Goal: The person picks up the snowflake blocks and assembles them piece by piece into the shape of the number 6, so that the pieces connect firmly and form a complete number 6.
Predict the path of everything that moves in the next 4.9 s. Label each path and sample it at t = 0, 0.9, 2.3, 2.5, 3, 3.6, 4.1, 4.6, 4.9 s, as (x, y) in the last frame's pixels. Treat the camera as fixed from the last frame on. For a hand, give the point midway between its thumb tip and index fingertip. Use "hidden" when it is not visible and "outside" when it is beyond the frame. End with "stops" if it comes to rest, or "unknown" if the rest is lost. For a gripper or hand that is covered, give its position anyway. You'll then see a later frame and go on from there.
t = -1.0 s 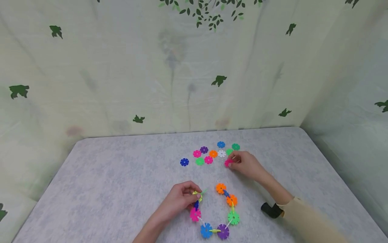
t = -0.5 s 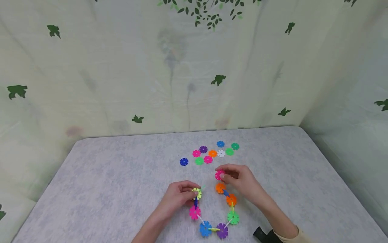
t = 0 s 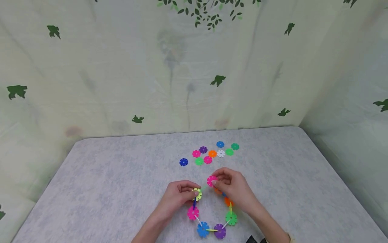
pink snowflake block: (212, 181) (208, 184) (203, 192) (203, 192) (203, 191) (202, 191) stops
dark green snowflake block: (235, 146) (235, 146) (235, 149) (236, 149) (236, 153) (228, 174) (215, 183) (209, 187) (207, 188)
right hand: (206, 179) (201, 183) (230, 147) (231, 150) (231, 154) (221, 172) (208, 182) (206, 188) (203, 191)

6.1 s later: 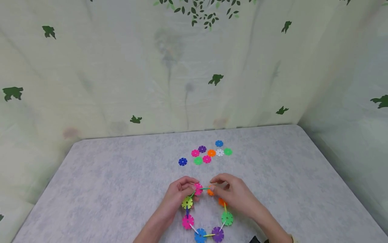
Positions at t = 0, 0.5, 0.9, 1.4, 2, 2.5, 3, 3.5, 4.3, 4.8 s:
multicolored snowflake block assembly: (207, 213) (205, 210) (203, 203) (201, 203) (201, 203) (201, 203) (202, 204) (202, 205) (204, 206) (205, 208)
pink snowflake block: (198, 189) (194, 187) (192, 182) (190, 183) (190, 183) (191, 183) (194, 185) (194, 186) (198, 187) (201, 190)
dark green snowflake block: (206, 189) (203, 186) (201, 182) (199, 184) (199, 183) (200, 183) (202, 185) (203, 187) (206, 189) (210, 194)
light green snowflake block: (228, 152) (228, 152) (228, 152) (228, 152) (228, 152) (228, 152) (227, 151) (231, 160) (215, 182) (211, 189)
left hand: (192, 184) (191, 181) (188, 178) (188, 180) (188, 182) (188, 181) (191, 184) (191, 185) (194, 188) (199, 192)
right hand: (204, 186) (207, 185) (208, 179) (204, 183) (205, 179) (219, 157) (221, 152) (226, 157) (209, 178) (206, 184)

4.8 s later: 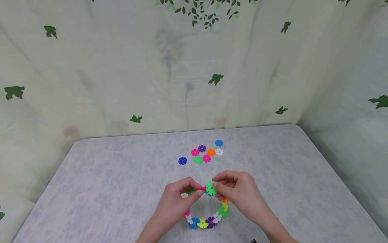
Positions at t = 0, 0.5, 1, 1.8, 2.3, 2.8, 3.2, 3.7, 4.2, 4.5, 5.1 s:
pink snowflake block: (201, 189) (198, 187) (198, 187) (196, 187) (192, 185) (193, 186) (192, 187) (191, 187) (192, 188) (193, 188) (195, 190)
dark green snowflake block: (210, 193) (207, 191) (207, 191) (205, 189) (200, 185) (201, 187) (201, 187) (200, 187) (200, 187) (203, 189) (205, 192)
light green snowflake block: (211, 187) (207, 183) (207, 183) (204, 182) (198, 180) (198, 181) (198, 181) (197, 181) (198, 181) (201, 182) (204, 186)
light blue snowflake block: (219, 143) (219, 143) (219, 143) (219, 143) (219, 143) (219, 143) (219, 143) (221, 145) (224, 157) (222, 166) (212, 178)
left hand: (198, 191) (196, 187) (195, 186) (192, 184) (192, 180) (191, 180) (191, 181) (191, 181) (192, 182) (195, 182) (197, 187)
right hand: (206, 183) (202, 181) (201, 181) (199, 178) (209, 160) (216, 140) (213, 144) (217, 144) (219, 157) (215, 164) (206, 176)

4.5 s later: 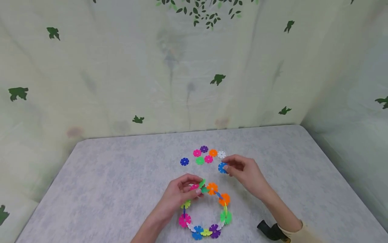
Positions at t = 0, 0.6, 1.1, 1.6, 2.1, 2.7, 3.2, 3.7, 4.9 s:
multicolored snowflake block assembly: (206, 211) (207, 213) (207, 213) (206, 214) (207, 215) (206, 218) (203, 217) (202, 217) (203, 220)
pink snowflake block: (195, 189) (197, 191) (198, 191) (197, 191) (197, 192) (196, 198) (190, 198) (189, 197) (191, 200)
dark green snowflake block: (205, 190) (207, 194) (207, 194) (208, 195) (208, 195) (204, 196) (198, 197) (196, 195) (198, 198)
light green snowflake block: (202, 184) (205, 188) (205, 188) (205, 188) (205, 189) (202, 191) (196, 191) stops
light blue snowflake block: (223, 167) (213, 181) (213, 180) (212, 181) (210, 183) (207, 183) (200, 183) stops
white snowflake block: (222, 155) (222, 155) (222, 155) (222, 155) (222, 155) (222, 155) (222, 155) (221, 154) (223, 164)
right hand: (217, 165) (208, 177) (208, 177) (208, 177) (206, 180) (203, 180) (210, 171) (217, 154) (216, 163)

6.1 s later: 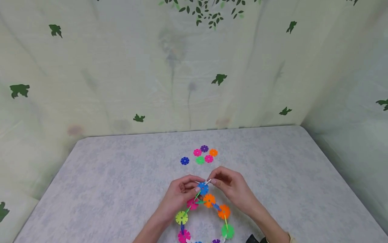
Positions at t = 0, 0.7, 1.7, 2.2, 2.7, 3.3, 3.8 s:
orange snowflake block: (213, 153) (213, 153) (213, 153) (214, 153) (218, 157) (221, 165) (217, 172)
right hand: (204, 180) (202, 178) (210, 151) (208, 154) (211, 158) (214, 165) (211, 170)

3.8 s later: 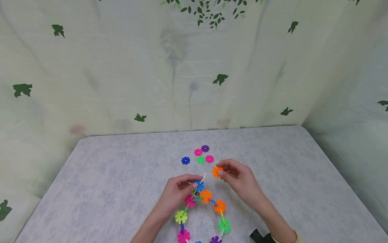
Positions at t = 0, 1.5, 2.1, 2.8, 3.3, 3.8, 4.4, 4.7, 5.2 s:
multicolored snowflake block assembly: (202, 221) (200, 227) (205, 229) (203, 228) (202, 229) (202, 229) (204, 232) stops
pink snowflake block: (190, 201) (190, 207) (190, 211) (187, 212) (186, 212) (186, 213) (187, 215) (187, 217) (187, 221)
dark green snowflake block: (198, 199) (197, 205) (198, 208) (194, 208) (194, 208) (194, 209) (195, 211) (195, 214) (195, 218)
light green snowflake block: (195, 192) (195, 199) (193, 203) (190, 203) (190, 203) (189, 203) (191, 206) (191, 208) (191, 211)
light blue snowflake block: (199, 186) (201, 193) (198, 195) (193, 194) (193, 195) (192, 195) (194, 197) (194, 200) (194, 203)
white snowflake block: (203, 178) (205, 187) (201, 186) (197, 186) (195, 187) (195, 187) (197, 188) (197, 191) (197, 194)
orange snowflake block: (218, 172) (210, 180) (203, 177) (199, 178) (197, 178) (197, 179) (199, 181) (199, 183) (199, 185)
pink snowflake block: (209, 159) (209, 159) (209, 159) (209, 159) (210, 160) (213, 163) (211, 177) (208, 180) (207, 182)
right hand: (212, 170) (203, 177) (199, 176) (204, 157) (205, 159) (207, 163) (207, 177) (204, 180) (203, 183)

